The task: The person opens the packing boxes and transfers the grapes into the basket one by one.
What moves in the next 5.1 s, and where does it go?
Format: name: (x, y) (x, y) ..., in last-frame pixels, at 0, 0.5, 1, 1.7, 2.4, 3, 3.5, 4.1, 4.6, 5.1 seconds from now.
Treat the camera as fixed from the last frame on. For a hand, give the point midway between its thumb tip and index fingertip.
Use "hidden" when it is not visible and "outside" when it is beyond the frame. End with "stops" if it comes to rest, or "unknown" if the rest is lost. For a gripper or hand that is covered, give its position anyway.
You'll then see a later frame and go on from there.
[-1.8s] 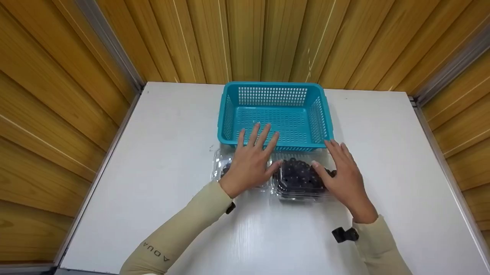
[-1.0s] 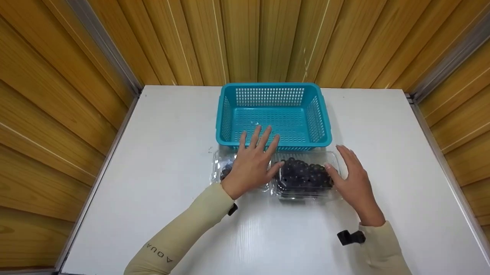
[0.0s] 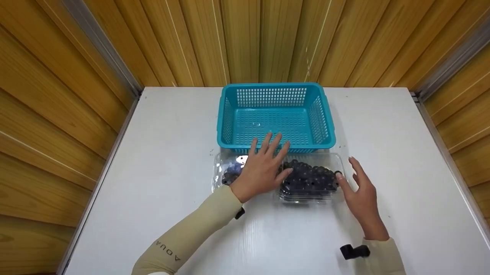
left hand: (295, 158) (297, 163) (301, 170) (307, 181) unknown
right hand: (348, 167) (347, 171) (346, 175) (344, 179) (345, 183) (348, 182) (348, 184) (349, 185) (350, 186) (350, 192)

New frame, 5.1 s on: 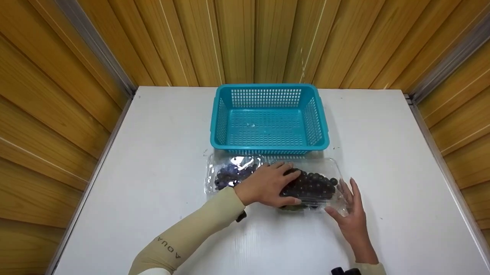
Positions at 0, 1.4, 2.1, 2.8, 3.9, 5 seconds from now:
bunch of black grapes with green leaf: (306, 188) (306, 188) (306, 188) (306, 188) (306, 188) (307, 202)
left hand: (304, 190) (307, 179) (308, 176) (309, 171) (309, 166) (306, 161)
right hand: (343, 193) (344, 194) (344, 197) (345, 199) (347, 205) (350, 210)

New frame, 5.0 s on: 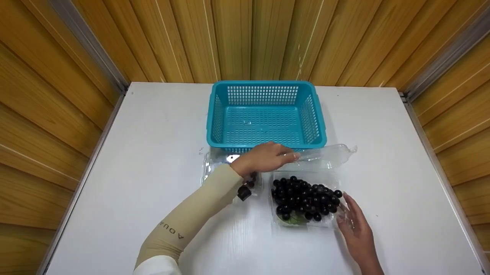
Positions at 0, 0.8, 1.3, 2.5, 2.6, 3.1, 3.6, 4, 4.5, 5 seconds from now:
left hand: (303, 159) (296, 141) (291, 127) (310, 130) (314, 134) (323, 147) (324, 163) (324, 173) (322, 192) (318, 199)
right hand: (347, 208) (348, 212) (343, 215) (339, 217) (338, 217) (337, 215) (336, 214) stops

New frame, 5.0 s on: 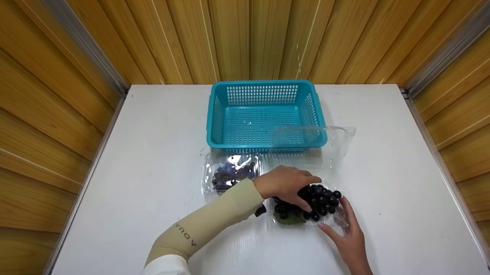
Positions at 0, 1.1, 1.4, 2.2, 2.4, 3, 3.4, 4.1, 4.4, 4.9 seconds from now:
bunch of black grapes with green leaf: (305, 201) (305, 201) (307, 201) (308, 201) (308, 200) (309, 196) (310, 193) (312, 190) (313, 188) (313, 186)
left hand: (320, 199) (315, 206) (312, 204) (318, 198) (318, 198) (320, 194) (320, 191) (322, 188) (322, 186) (323, 183)
right hand: (337, 211) (337, 211) (336, 212) (338, 209) (339, 207) (338, 209) (339, 208) (338, 209) (339, 208) (347, 202)

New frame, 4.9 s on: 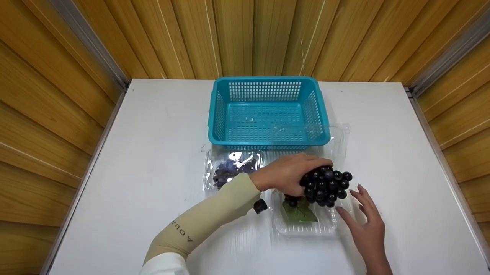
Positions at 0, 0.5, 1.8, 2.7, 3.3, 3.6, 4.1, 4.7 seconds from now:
bunch of black grapes with green leaf: (315, 185) (313, 181) (301, 169) (289, 153) (283, 145) (280, 140) (276, 135) (272, 125)
left hand: (325, 182) (323, 177) (310, 164) (297, 148) (288, 140) (284, 135) (281, 129) (273, 118)
right hand: (348, 201) (345, 197) (333, 191) (331, 191) (330, 192) stops

